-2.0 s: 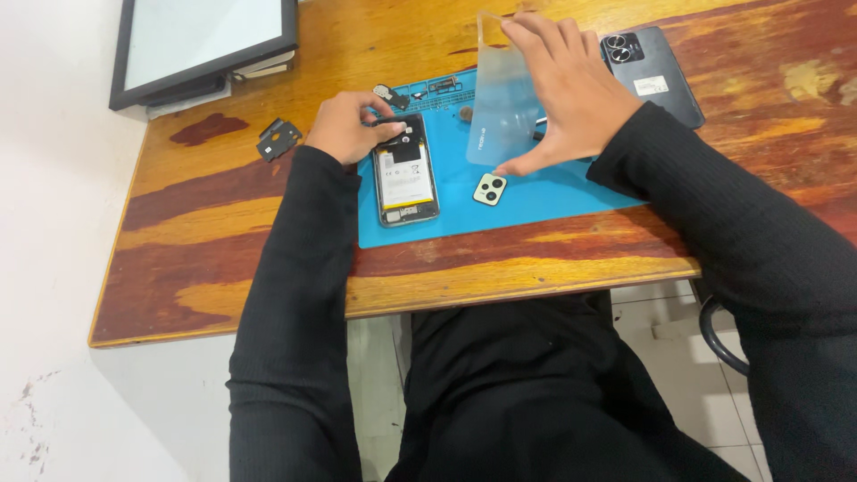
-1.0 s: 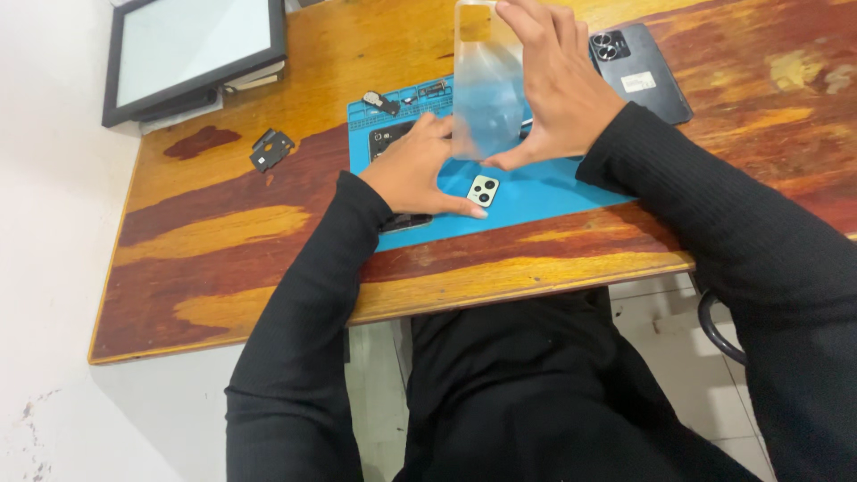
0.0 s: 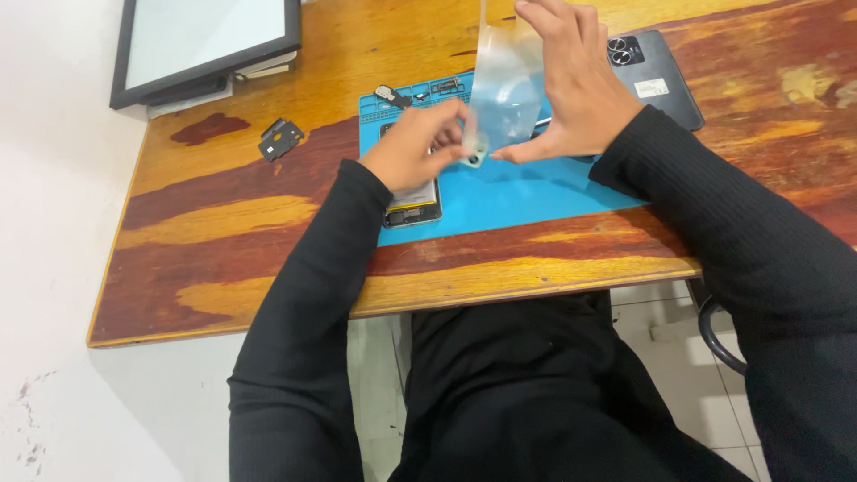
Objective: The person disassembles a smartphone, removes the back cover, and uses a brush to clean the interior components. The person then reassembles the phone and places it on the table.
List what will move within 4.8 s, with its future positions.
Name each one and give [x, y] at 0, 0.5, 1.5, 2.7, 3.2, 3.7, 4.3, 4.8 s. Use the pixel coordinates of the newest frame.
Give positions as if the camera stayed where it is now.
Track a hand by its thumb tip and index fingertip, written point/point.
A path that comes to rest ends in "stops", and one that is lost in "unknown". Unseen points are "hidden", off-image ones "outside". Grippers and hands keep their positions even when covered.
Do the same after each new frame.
opened smartphone with exposed battery: [411, 181] [411, 181] [411, 181] [411, 181] [411, 181] [411, 181] [411, 167] [441, 178]
translucent phone back cover: [509, 78] [488, 126] [487, 126] [345, 172] [350, 192] stops
pale camera lens plate: [473, 153] [456, 103] [449, 76] [336, 138] stops
black cleaning brush: hidden hidden hidden [504, 125] [677, 1] [685, 32] [478, 120] [482, 124]
left hand: [469, 154]/[473, 128] [443, 92]/[453, 77] [429, 76]/[440, 48] [331, 125]/[332, 119] [348, 99]/[330, 102] [360, 100]/[342, 98] [386, 185]/[393, 115] [411, 195]/[416, 128]
right hand: [500, 150]/[524, 10] [496, 187]/[474, 61] [495, 194]/[465, 67] [523, 137]/[530, 128] outside [690, 16]/[721, 28] [509, 125]/[505, 114] [501, 131]/[502, 122]

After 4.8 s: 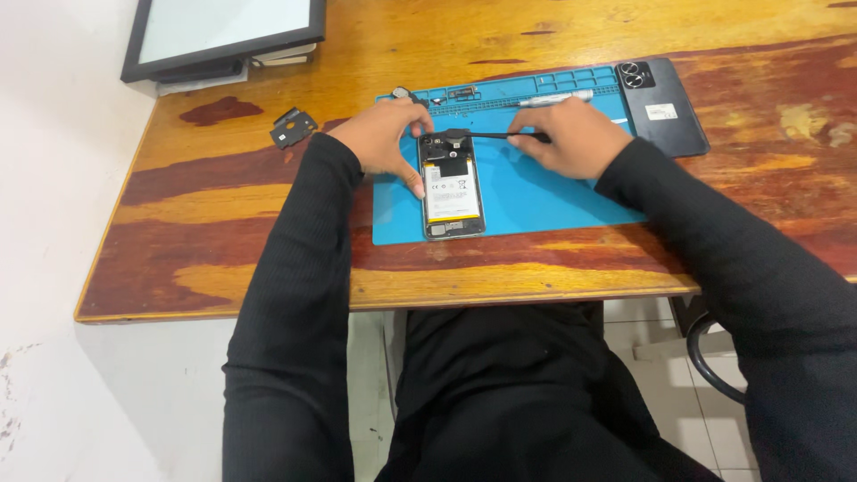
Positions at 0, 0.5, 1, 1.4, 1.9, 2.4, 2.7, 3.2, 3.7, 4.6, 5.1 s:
opened smartphone with exposed battery: [451, 185] [452, 186] [452, 183] [451, 182] [450, 183] [450, 183] [450, 183] [450, 182] [445, 185] [478, 169] [470, 185]
black cleaning brush: [493, 135] [508, 128] [512, 129] [493, 116] hidden hidden hidden hidden [499, 169] [525, 108] [503, 129]
left hand: [416, 200]/[426, 134] [418, 202]/[427, 134] [420, 199]/[424, 122] [419, 197]/[423, 123] [416, 197]/[422, 124] [417, 198]/[423, 124] [417, 200]/[422, 124] [418, 199]/[422, 124] [444, 197]/[419, 137] [476, 160]/[499, 76] [421, 85]/[513, 99]
right hand: [512, 144]/[513, 135] [526, 136]/[527, 125] [528, 139]/[530, 131] [502, 159]/[530, 141] outside outside outside [529, 384]/[525, 351] [514, 141]/[545, 141] [559, 67]/[580, 84] [524, 94]/[559, 109]

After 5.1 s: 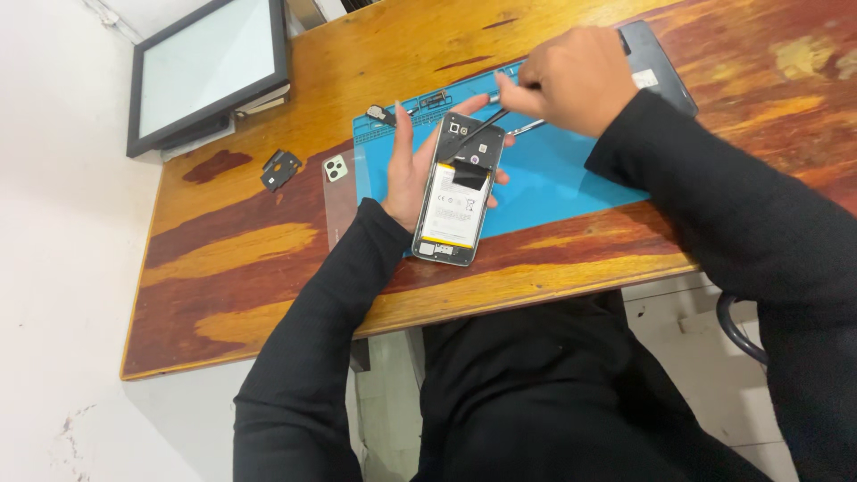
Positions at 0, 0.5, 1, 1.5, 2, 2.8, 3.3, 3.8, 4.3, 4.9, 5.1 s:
black cleaning brush: [485, 126] [469, 167] [477, 189] [472, 225] [469, 225] [463, 192] [501, 120] [527, 92] [532, 98] [536, 98] [511, 147]
left hand: [389, 104]/[487, 95] [401, 102]/[494, 103] [406, 98]/[502, 103] [407, 97]/[500, 108] [406, 99]/[502, 111] [409, 100]/[503, 120] [411, 100]/[505, 115] [413, 101]/[508, 120] [416, 102]/[506, 119] [424, 101]/[506, 118] [425, 101]/[505, 120]
right hand: [497, 88]/[539, 93] [482, 133]/[517, 140] [482, 154]/[518, 155] [475, 187]/[515, 177] [468, 185]/[504, 175] [470, 155]/[509, 154] [502, 92]/[541, 97] [537, 56]/[567, 60] [535, 70]/[570, 67] [537, 74]/[567, 68] [523, 112]/[555, 104]

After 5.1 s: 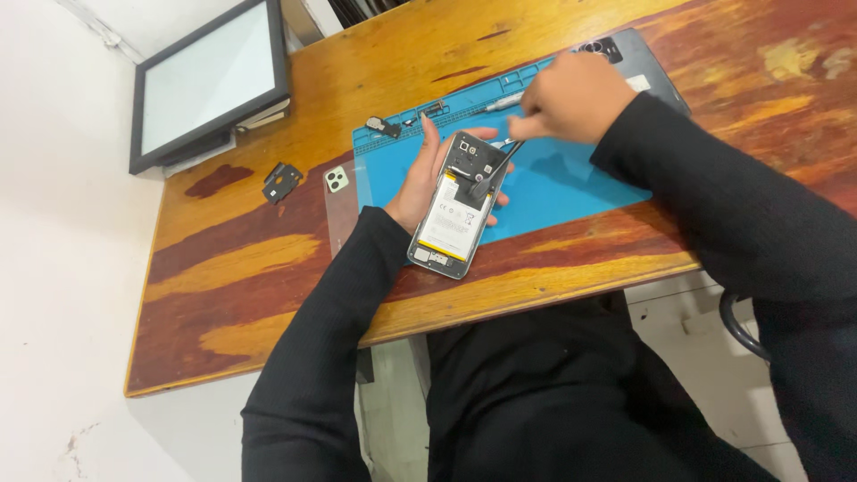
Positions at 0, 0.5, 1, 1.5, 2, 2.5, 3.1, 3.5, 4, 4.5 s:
black cleaning brush: [506, 158] [520, 147] [529, 140] [496, 191] [476, 233] [459, 241] [455, 241] [457, 206] [463, 187] [477, 158]
left hand: [421, 116]/[499, 132] [420, 119]/[499, 137] [421, 118]/[502, 138] [418, 117]/[501, 141] [419, 122]/[498, 149] [423, 117]/[501, 144] [419, 121]/[504, 149] [408, 121]/[500, 144] [408, 119]/[504, 146] [387, 126]/[497, 128]
right hand: [517, 124]/[548, 115] [515, 125]/[549, 108] [522, 114]/[558, 97] [485, 160]/[513, 137] [464, 201]/[498, 175] [459, 205]/[498, 184] [456, 206]/[496, 188] [463, 165]/[498, 164] [471, 144]/[508, 149] [489, 107]/[524, 118]

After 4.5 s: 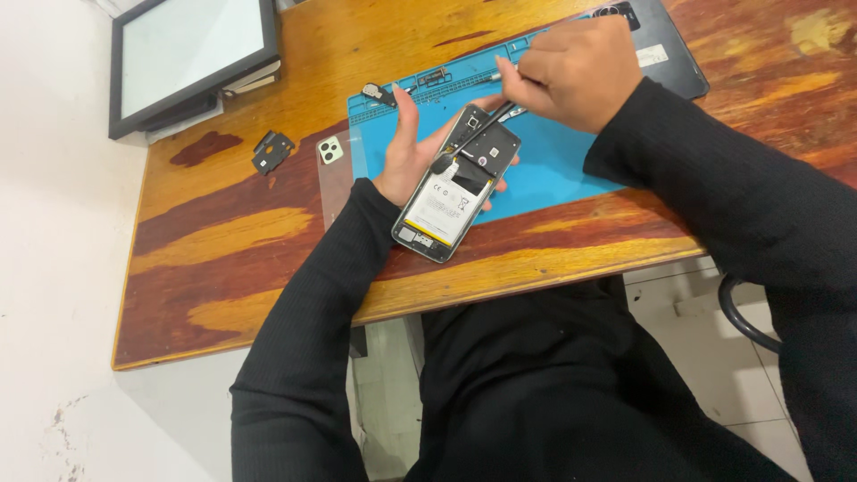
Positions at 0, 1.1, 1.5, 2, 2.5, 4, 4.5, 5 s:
black cleaning brush: [481, 130] [469, 146] [517, 82] [519, 66] [494, 98] [507, 102] [535, 74] [544, 44]
left hand: [385, 91]/[502, 98] [401, 88]/[497, 92] [409, 86]/[500, 91] [406, 87]/[493, 89] [404, 89]/[492, 97] [408, 94]/[491, 102] stops
right hand: [496, 74]/[532, 87] [494, 78]/[527, 88] [530, 37]/[557, 54] [543, 10]/[565, 26] [517, 37]/[541, 49] [513, 50]/[536, 57] [538, 24]/[550, 29] [555, 33]/[573, 41]

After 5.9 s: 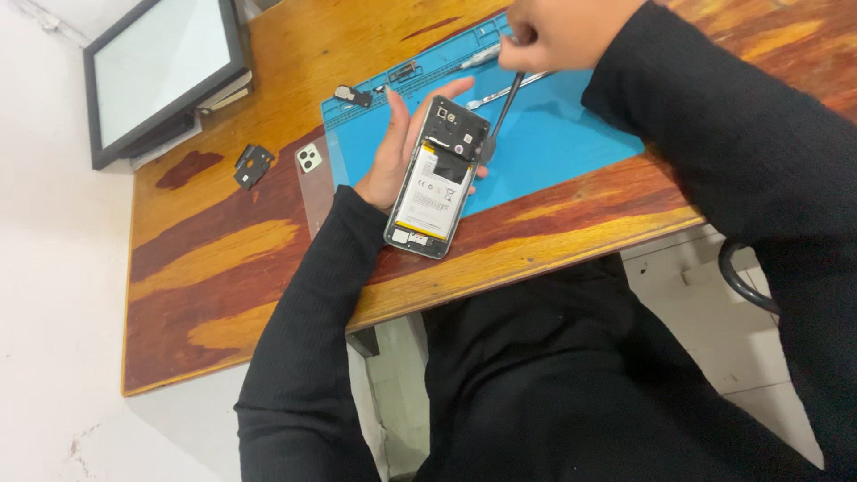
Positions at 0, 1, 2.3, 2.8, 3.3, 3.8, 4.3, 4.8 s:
opened smartphone with exposed battery: [437, 178] [441, 177] [445, 178] [443, 180] [439, 180] [438, 166] [410, 138] [409, 133]
black cleaning brush: [508, 106] [494, 133] [520, 96] [507, 120] [481, 173] [469, 210] [504, 133] [501, 125]
left hand: [384, 96]/[470, 82] [389, 94]/[478, 85] [395, 98]/[487, 91] [389, 95]/[485, 94] [390, 97]/[485, 95] [385, 89]/[468, 71] [330, 81]/[398, 44] [332, 80]/[406, 47]
right hand: [501, 56]/[534, 49] [486, 92]/[518, 80] [511, 48]/[547, 48] [498, 76]/[542, 67] [472, 128]/[507, 108] [465, 150]/[494, 142] [498, 81]/[531, 78] [498, 79]/[535, 69]

